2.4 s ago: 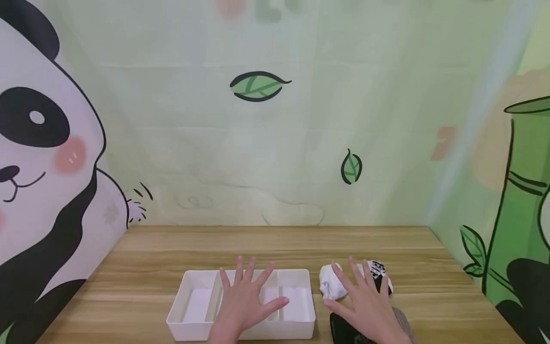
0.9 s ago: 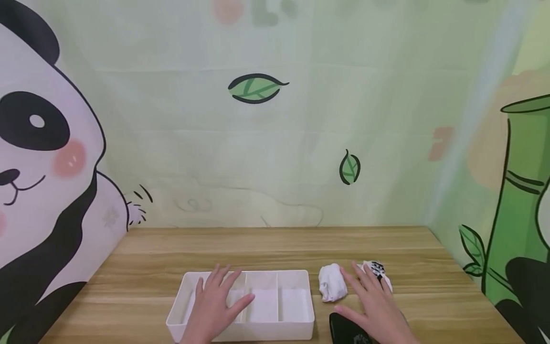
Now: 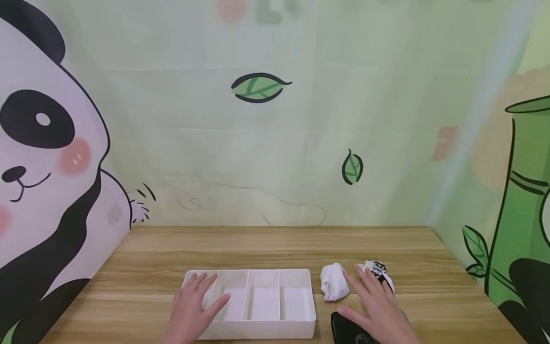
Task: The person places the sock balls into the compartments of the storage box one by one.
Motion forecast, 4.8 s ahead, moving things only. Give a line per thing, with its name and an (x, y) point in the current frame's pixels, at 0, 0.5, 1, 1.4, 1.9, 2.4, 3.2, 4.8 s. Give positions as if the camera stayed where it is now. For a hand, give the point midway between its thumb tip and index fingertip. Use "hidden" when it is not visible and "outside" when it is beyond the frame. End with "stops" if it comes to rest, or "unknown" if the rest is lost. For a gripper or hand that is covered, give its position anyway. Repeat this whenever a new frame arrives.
left hand: (224, 276) (209, 278) (197, 277) (190, 278) (186, 282) stops
right hand: (332, 279) (333, 280) (333, 281) (333, 282) (334, 282) (337, 284) (361, 299) (374, 310)

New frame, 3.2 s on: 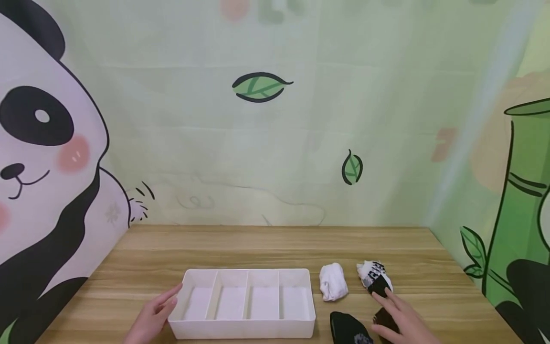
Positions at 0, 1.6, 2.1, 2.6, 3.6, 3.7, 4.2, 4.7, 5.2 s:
brown sock ball: (388, 325) (389, 326) (390, 326) (391, 321) (369, 298) (366, 296) (352, 294) (338, 289) (319, 287)
right hand: (360, 298) (372, 310) (372, 312) (372, 305) (353, 286) (351, 286) (336, 284) (323, 278) (306, 278)

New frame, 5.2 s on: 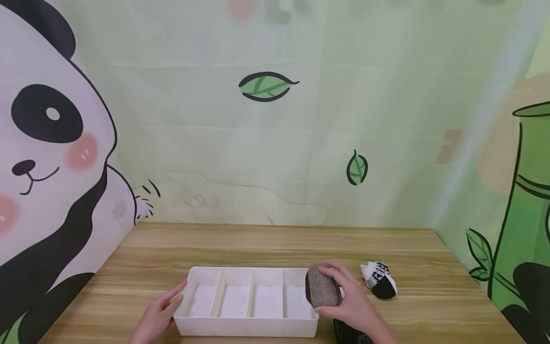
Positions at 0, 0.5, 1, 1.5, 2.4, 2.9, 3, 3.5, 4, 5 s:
brown sock ball: (323, 287) (308, 287) (301, 290) (299, 294) (299, 300) stops
right hand: (310, 278) (295, 278) (289, 281) (287, 283) (292, 286) (303, 292) (305, 293) (318, 299) (327, 306) (337, 318)

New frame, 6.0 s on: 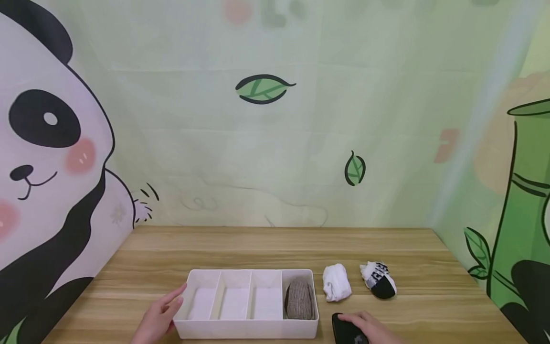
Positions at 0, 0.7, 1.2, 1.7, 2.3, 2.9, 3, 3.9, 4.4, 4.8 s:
black sock ball with blue pattern: (350, 330) (349, 320) (345, 304) (335, 297) (320, 292) (307, 288) (306, 287) (280, 289) (272, 291) (267, 294)
right hand: (333, 319) (333, 309) (329, 295) (323, 288) (310, 283) (297, 278) (295, 277) (272, 281) (266, 284) (260, 287)

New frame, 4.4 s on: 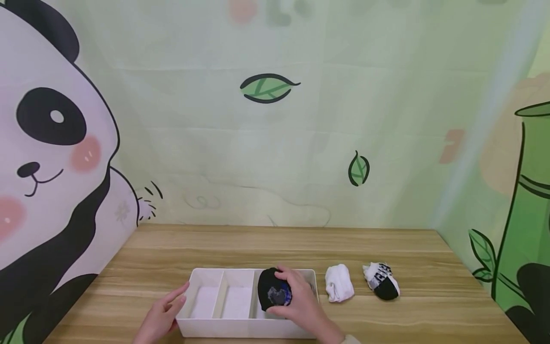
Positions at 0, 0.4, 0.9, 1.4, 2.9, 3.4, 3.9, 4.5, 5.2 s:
right hand: (268, 283) (262, 286) (265, 286) (276, 285) (326, 275) (342, 274) (350, 273) (358, 272) (364, 270)

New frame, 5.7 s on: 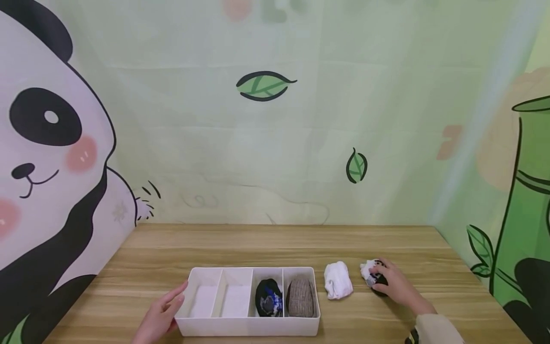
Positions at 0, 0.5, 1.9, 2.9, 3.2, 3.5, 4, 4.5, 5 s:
black-and-white lettered sock ball: (377, 276) (375, 278) (353, 265) (306, 263) (296, 265) (285, 268) (266, 272) (250, 283) (241, 287)
right hand: (360, 272) (358, 276) (338, 260) (295, 260) (287, 262) (278, 264) (259, 271) (245, 280) (236, 283)

